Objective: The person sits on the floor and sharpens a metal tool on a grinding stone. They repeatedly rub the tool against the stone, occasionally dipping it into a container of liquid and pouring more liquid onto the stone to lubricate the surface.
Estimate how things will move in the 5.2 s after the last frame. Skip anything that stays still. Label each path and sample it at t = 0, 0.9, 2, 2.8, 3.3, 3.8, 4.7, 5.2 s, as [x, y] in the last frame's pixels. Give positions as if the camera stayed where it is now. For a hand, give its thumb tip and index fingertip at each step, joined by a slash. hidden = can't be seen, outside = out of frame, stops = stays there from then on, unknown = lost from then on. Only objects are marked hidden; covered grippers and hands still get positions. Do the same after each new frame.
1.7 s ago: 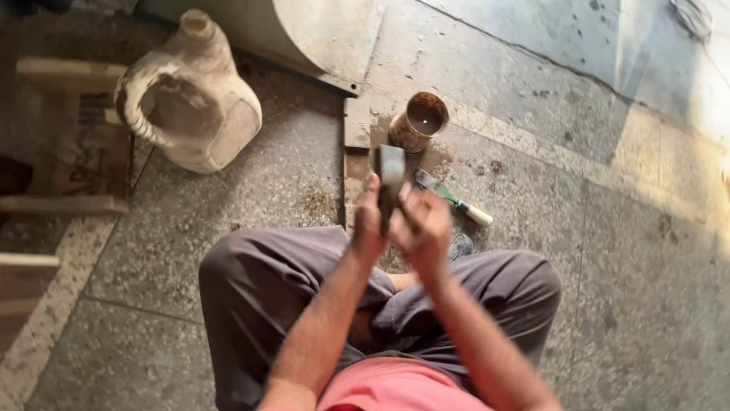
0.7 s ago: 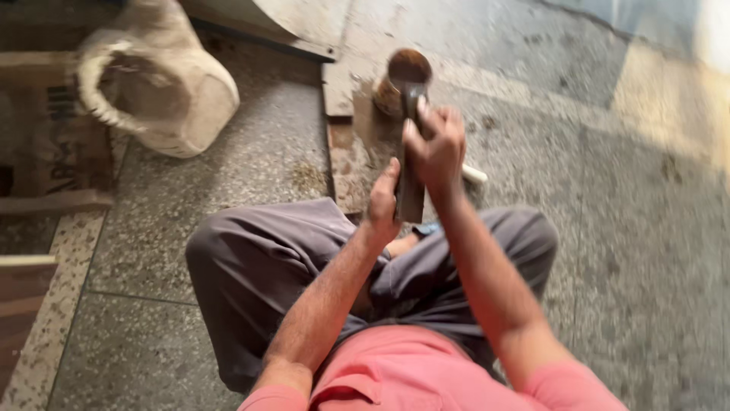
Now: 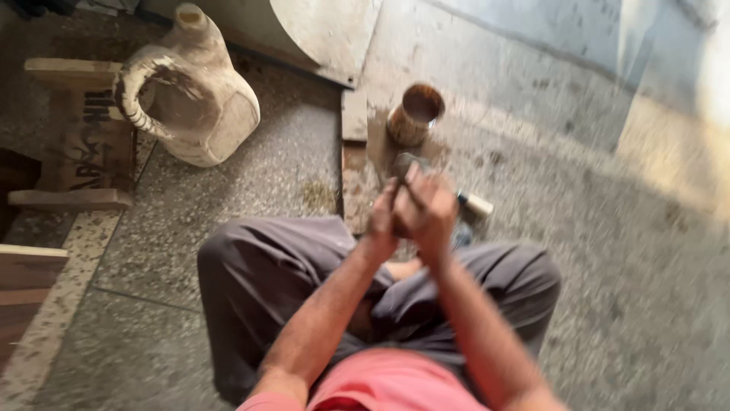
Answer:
large grey-green whetstone: [405, 192] [435, 202] [433, 201] [439, 198] [402, 181] [426, 182] [440, 198] [417, 193]
small dark rubbing stone: [407, 194] [461, 133] [452, 129] [458, 121] [426, 211] [429, 198] [469, 127] [432, 95]
left hand: [391, 168]/[413, 174] [410, 178]/[429, 177] [406, 182]/[427, 183] [401, 183]/[422, 187] [400, 166]/[425, 173] [403, 183]/[429, 185] [404, 186]/[426, 187] [387, 166]/[408, 173]
right hand: [404, 181]/[409, 165] [441, 170]/[449, 168] [427, 169]/[436, 156] [429, 162]/[441, 148] [416, 197]/[428, 178] [418, 192]/[434, 169] [440, 162]/[451, 153] [428, 106]/[427, 102]

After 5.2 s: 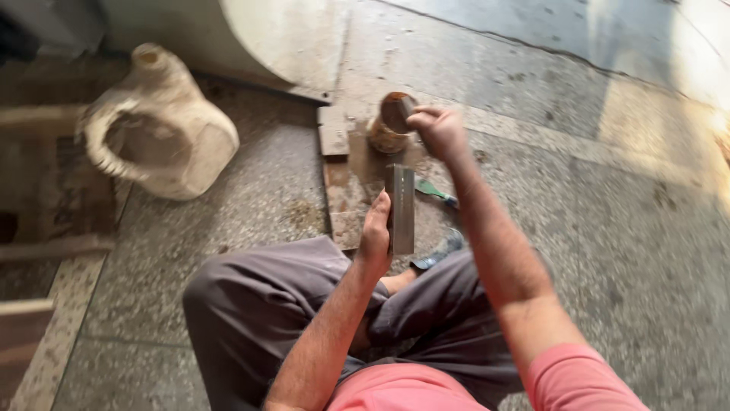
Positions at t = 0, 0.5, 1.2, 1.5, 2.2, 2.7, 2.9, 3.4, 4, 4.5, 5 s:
large grey-green whetstone: [400, 210] [363, 181] [403, 219] [373, 188] [371, 180] [389, 192] [384, 205] [363, 181] [360, 174] stops
small dark rubbing stone: [407, 112] [397, 109] [385, 145] [372, 215] [412, 117] stops
left hand: [368, 186]/[390, 190] [341, 174]/[367, 171] [367, 197]/[389, 190] [358, 185]/[386, 183] [344, 171]/[376, 167] [368, 181]/[384, 180] [365, 186]/[378, 186] [375, 225]/[340, 206] [385, 224]/[345, 200] [374, 218]/[345, 203] [390, 231]/[344, 211]
right hand: [406, 121]/[405, 116] [406, 121]/[416, 113] [381, 173]/[391, 152] [372, 211]/[380, 186] [415, 123]/[415, 116] [391, 174]/[388, 165] [375, 187]/[375, 177] [355, 170]/[363, 159] [346, 192]/[371, 154] [346, 187]/[367, 169] [342, 184]/[362, 168]

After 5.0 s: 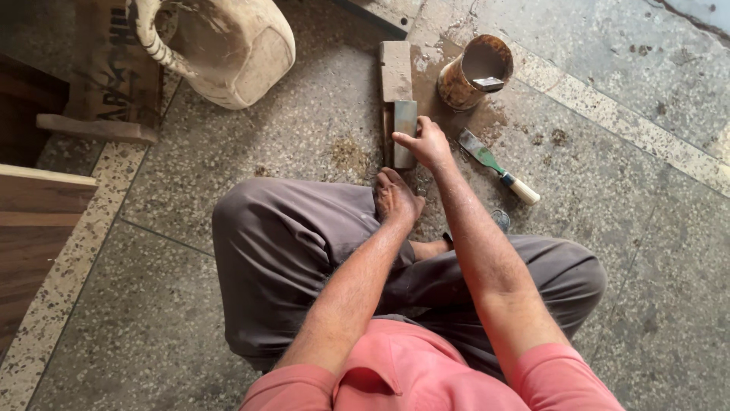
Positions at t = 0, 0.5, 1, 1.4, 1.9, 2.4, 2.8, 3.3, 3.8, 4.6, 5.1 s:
large grey-green whetstone: [405, 132] [406, 129] [410, 129] [411, 135] [413, 117] stops
green chisel with white handle: [498, 169] [498, 169] [498, 169] [498, 169] [498, 169] [498, 169] [498, 169] [494, 160] [490, 155] [644, 324] [537, 310]
left hand: [423, 201]/[382, 169] [422, 200]/[386, 170] [424, 196]/[387, 169] [421, 191]/[393, 173] [420, 186]/[380, 153] [385, 94]/[397, 101] [419, 103]/[429, 97] [423, 163]/[420, 120] [414, 186]/[409, 156] [622, 356]/[653, 327] [483, 246]/[490, 234]
right hand: [387, 140]/[412, 127] [397, 139]/[420, 128] [398, 144]/[423, 133] [395, 154]/[424, 132] [424, 124]/[435, 110] [477, 58]/[473, 53] [453, 76]/[449, 78] [473, 144]/[484, 133] [481, 149]/[486, 144] [646, 306]/[629, 292] [550, 296]/[483, 264]

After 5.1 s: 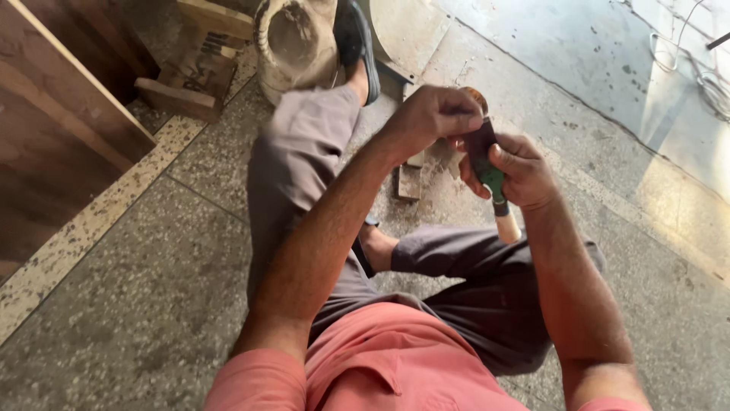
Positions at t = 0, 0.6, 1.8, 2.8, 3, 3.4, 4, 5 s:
green chisel with white handle: [492, 180] [531, 117] [448, 171] [463, 198] [463, 171] [460, 173] [457, 196] [453, 182]
left hand: [460, 123]/[464, 123] [346, 118]/[347, 120] [398, 153]/[404, 141] [407, 166]/[418, 142] [400, 156]/[416, 138] [402, 155]/[416, 131] [402, 179]/[412, 146] [412, 174]/[416, 129]
right hand: [497, 139]/[459, 138] [476, 93]/[469, 88] [422, 148]/[417, 132] [424, 149]/[418, 131] [427, 142]/[422, 125] [425, 142]/[419, 127] [420, 150]/[416, 139] [424, 145]/[419, 130]

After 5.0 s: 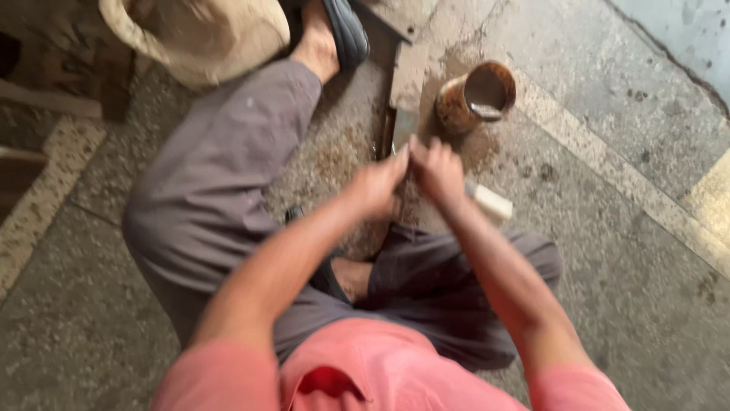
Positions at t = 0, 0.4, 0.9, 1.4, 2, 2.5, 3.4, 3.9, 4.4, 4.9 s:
green chisel with white handle: [455, 183] [456, 189] [449, 215] [455, 178] [450, 209] [452, 211] [459, 180] [461, 171] [451, 204] [460, 200]
left hand: [396, 219]/[407, 157] [394, 214]/[407, 156] [390, 227]/[398, 168] [386, 216]/[400, 162] [394, 233]/[400, 173] [397, 231]/[401, 168] [399, 212]/[405, 157] [400, 212]/[408, 149] [389, 229]/[400, 167] [396, 224]/[408, 159]
right hand: [417, 170]/[412, 150] [416, 166]/[412, 145] [409, 178]/[405, 155] [410, 168]/[408, 152] [409, 183]/[407, 159] [413, 183]/[409, 158] [414, 167]/[414, 149] [418, 164]/[418, 144] [418, 168]/[412, 145] [422, 170]/[413, 146]

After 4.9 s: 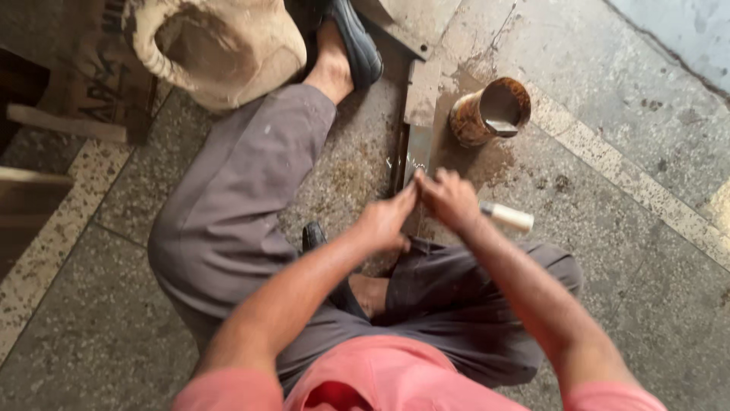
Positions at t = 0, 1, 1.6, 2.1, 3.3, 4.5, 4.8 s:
green chisel with white handle: [471, 203] [471, 176] [471, 211] [481, 174] [481, 189] [477, 193] [470, 219]

